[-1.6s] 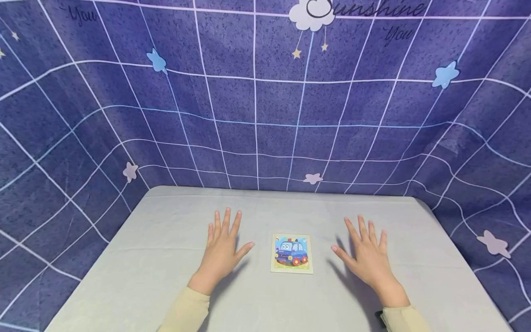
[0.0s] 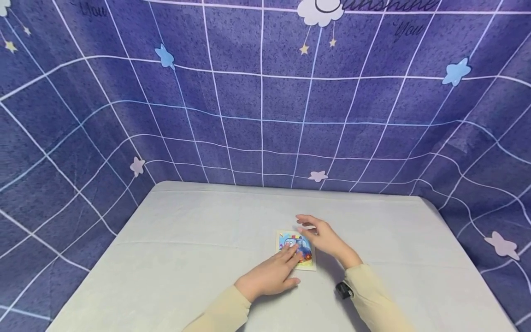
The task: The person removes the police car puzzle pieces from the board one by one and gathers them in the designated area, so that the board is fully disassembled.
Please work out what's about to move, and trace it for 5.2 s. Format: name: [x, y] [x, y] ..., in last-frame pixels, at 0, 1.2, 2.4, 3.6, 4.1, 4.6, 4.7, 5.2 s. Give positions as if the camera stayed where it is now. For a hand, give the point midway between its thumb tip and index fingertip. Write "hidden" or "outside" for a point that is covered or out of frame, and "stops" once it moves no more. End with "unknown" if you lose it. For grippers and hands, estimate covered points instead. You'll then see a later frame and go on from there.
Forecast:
light blue sky corner puzzle piece: [285, 239] [285, 239] [284, 239] [284, 237] [288, 231] [316, 229] [320, 231] [324, 235]
right hand: [292, 223] [280, 237] [279, 239] [277, 239] [283, 231] [310, 228] [314, 230] [319, 235]

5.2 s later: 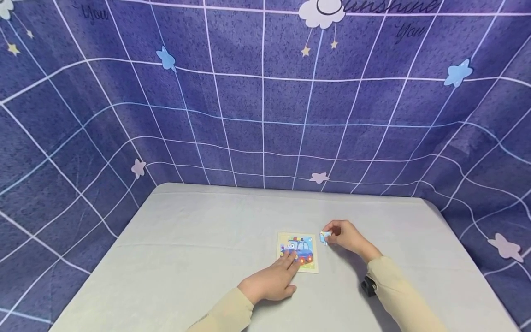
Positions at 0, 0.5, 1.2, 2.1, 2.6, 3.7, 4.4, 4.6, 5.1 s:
police siren puzzle piece: [297, 240] [297, 240] [296, 240] [296, 238] [303, 234] [340, 238] stops
right hand: [321, 237] [318, 236] [287, 241] [288, 240] [298, 232] [333, 236] [332, 234] [326, 231] [303, 241]

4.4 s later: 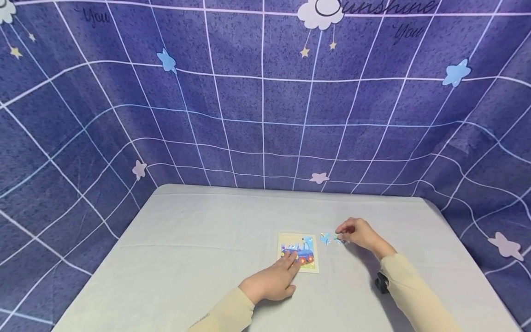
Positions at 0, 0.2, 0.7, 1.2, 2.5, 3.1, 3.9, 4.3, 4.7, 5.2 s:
blue sky and window corner puzzle piece: [309, 243] [309, 243] [309, 243] [310, 243] [320, 235] [352, 233] [357, 239] stops
right hand: [332, 234] [326, 231] [303, 241] [301, 246] [313, 231] [346, 230] [350, 236] [351, 237] [332, 225] [292, 238]

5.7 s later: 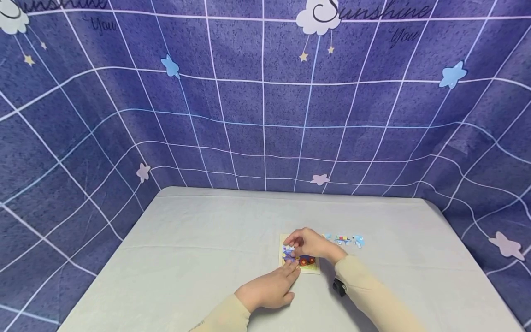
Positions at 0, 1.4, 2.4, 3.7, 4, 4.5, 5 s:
police car hood puzzle piece: [289, 252] [299, 242] [330, 254] hidden hidden hidden [331, 256]
right hand: [284, 250] [295, 237] [326, 253] [297, 247] [294, 250] [294, 251] [299, 243]

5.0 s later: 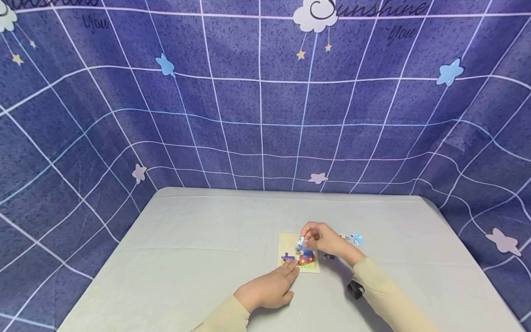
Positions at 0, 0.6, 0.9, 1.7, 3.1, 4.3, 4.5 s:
police car center puzzle piece: [303, 245] [338, 247] [345, 253] [346, 254] hidden [347, 257] [347, 257]
blue car door puzzle piece: [309, 254] [309, 254] [309, 254] [309, 254] [308, 252] [323, 244] [338, 243]
right hand: [298, 242] [334, 242] [341, 248] [341, 251] [301, 251] [318, 242] [336, 242]

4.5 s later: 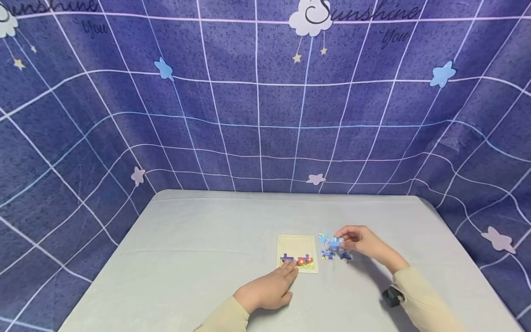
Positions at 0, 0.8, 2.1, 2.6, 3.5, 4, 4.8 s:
blue car door puzzle piece: [336, 243] [359, 255] [360, 256] [360, 256] [360, 256] hidden hidden
purple bumper and yellow corner puzzle piece: [285, 260] [285, 260] [285, 260] [285, 260] [286, 260] [294, 251] [331, 269]
right hand: [334, 242] [356, 253] [311, 240] [287, 252] [282, 255] [292, 246] [328, 264]

